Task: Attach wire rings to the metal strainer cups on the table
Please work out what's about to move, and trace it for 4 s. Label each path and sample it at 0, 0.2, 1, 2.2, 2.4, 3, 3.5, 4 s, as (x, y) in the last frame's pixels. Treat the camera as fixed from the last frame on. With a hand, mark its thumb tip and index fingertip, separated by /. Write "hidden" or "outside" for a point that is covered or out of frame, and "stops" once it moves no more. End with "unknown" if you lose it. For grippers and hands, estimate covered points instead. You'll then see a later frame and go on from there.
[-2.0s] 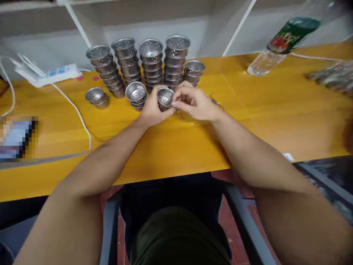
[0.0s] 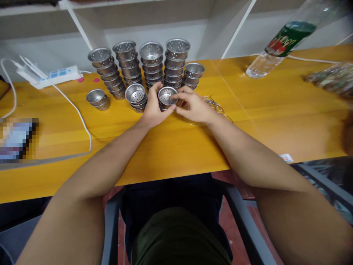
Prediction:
left hand: (175, 106)/(162, 80) (173, 107)/(163, 84) (171, 105)/(164, 88) (179, 108)/(170, 80) (181, 109)/(180, 84) (99, 102)/(81, 82) (104, 104)/(83, 88) unknown
right hand: (168, 111)/(166, 101) (167, 111)/(166, 102) (169, 108)/(167, 105) (173, 107)/(173, 94) (187, 100)/(186, 98) (198, 109)/(197, 111) (193, 99)/(194, 99) (190, 96)/(190, 97)

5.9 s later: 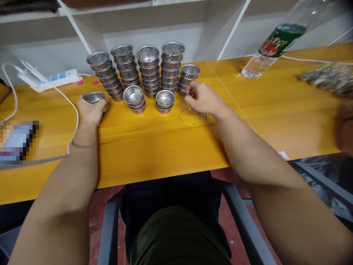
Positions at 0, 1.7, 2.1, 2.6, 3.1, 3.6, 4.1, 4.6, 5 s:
perforated metal strainer cup: (94, 98) (100, 92) (128, 94) (174, 111) (167, 110) (166, 109) (165, 111) (162, 110) (162, 110)
thin wire ring: hidden (189, 80) (185, 80) (183, 82) (169, 94) (168, 96) (168, 107) stops
left hand: (106, 102)/(94, 96) (124, 101)/(97, 83) (149, 114)/(125, 82) (182, 123)/(171, 101) (176, 122)/(165, 102) (175, 121)/(164, 101) (179, 123)/(168, 101) (174, 119)/(166, 104) (176, 118)/(165, 102)
right hand: (183, 98)/(183, 97) (182, 81)/(184, 82) (179, 81)/(179, 77) (176, 81)/(176, 82) (166, 99)/(170, 99) (165, 101)/(170, 100) (164, 105)/(167, 106) (171, 117)/(173, 111) (171, 118)/(173, 110)

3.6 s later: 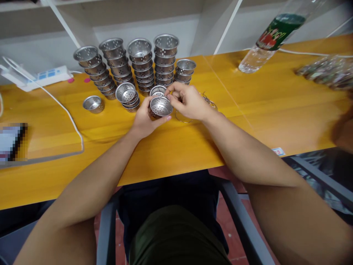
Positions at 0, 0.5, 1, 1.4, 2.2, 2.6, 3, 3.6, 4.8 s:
perforated metal strainer cup: (161, 107) (160, 109) (156, 109) (156, 108) (152, 104) (163, 88) (160, 91) stops
thin wire ring: (163, 94) (162, 106) (162, 109) (161, 108) (160, 106) hidden hidden hidden hidden
left hand: (171, 119)/(159, 99) (175, 122)/(163, 99) (169, 118)/(161, 102) (171, 117)/(160, 100) (166, 114)/(153, 92) (168, 113)/(150, 86) (163, 108)/(151, 90) (162, 105)/(155, 91) unknown
right hand: (159, 100)/(165, 98) (159, 103)/(162, 104) (165, 117)/(168, 109) (165, 117)/(168, 108) (162, 116)/(158, 109) (165, 98)/(168, 93) (162, 106)/(163, 102) (162, 106)/(161, 100) (187, 96)/(188, 97)

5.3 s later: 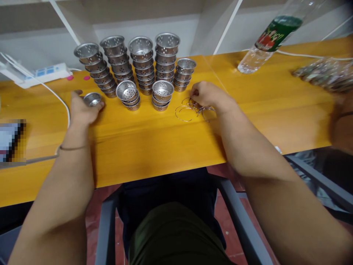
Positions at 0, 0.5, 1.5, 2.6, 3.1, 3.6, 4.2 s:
perforated metal strainer cup: (92, 100) (119, 90) (142, 108) (154, 112) (148, 113) (150, 117) (151, 117)
thin wire ring: hidden (183, 86) (157, 98) (157, 107) (155, 114) (155, 117) (156, 117)
left hand: (108, 100)/(80, 94) (139, 106)/(109, 79) (160, 126)/(143, 97) (168, 130)/(156, 99) (162, 124)/(155, 104) (166, 130)/(158, 117) (163, 130)/(156, 117)
right hand: (193, 97)/(191, 98) (181, 89)/(184, 91) (155, 106)/(153, 99) (156, 109)/(153, 106) (154, 117)/(155, 115) (158, 126)/(161, 120) (156, 124)/(162, 119)

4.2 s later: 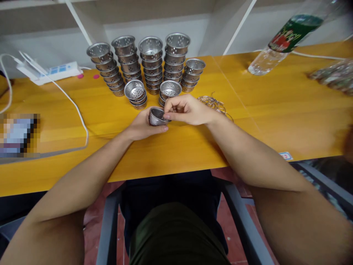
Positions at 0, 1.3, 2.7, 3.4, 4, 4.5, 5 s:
perforated metal strainer cup: (170, 89) (168, 91) (160, 89) (159, 92) stops
perforated metal strainer cup: (158, 116) (122, 92) (121, 103) stops
short stack of metal strainer cups: (192, 74) (192, 74) (192, 74) (192, 74) (192, 74) (195, 71) (209, 40)
left hand: (168, 130)/(162, 117) (148, 107)/(128, 79) (135, 112)/(123, 92) (138, 110)/(124, 85) (128, 96)/(122, 77) (130, 93)/(117, 79) (143, 106)/(121, 71)
right hand: (162, 123)/(168, 119) (168, 102)/(166, 90) (164, 105)/(169, 96) (181, 94)/(180, 93) (199, 88)/(201, 82) (193, 76)/(196, 71) (157, 106)/(162, 71)

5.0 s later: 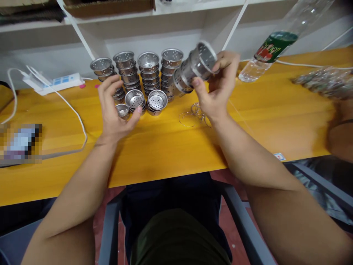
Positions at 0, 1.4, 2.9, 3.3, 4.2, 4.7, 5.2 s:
short stack of metal strainer cups: (195, 67) (191, 87) (189, 89) stops
perforated metal strainer cup: hidden (163, 120) (166, 122) (182, 105) (174, 106) stops
thin wire ring: hidden hidden hidden hidden hidden (185, 112) (176, 111)
left hand: (143, 114)/(123, 83) (167, 135)/(162, 113) (168, 139)/(164, 121) (162, 136)/(160, 117) (161, 135)/(157, 114) stops
right hand: (156, 113)/(159, 82) (184, 94)/(187, 89) (164, 128)/(157, 113) (174, 111)/(171, 94) (193, 114)/(190, 116) (189, 114)/(188, 114) (175, 116)/(176, 113)

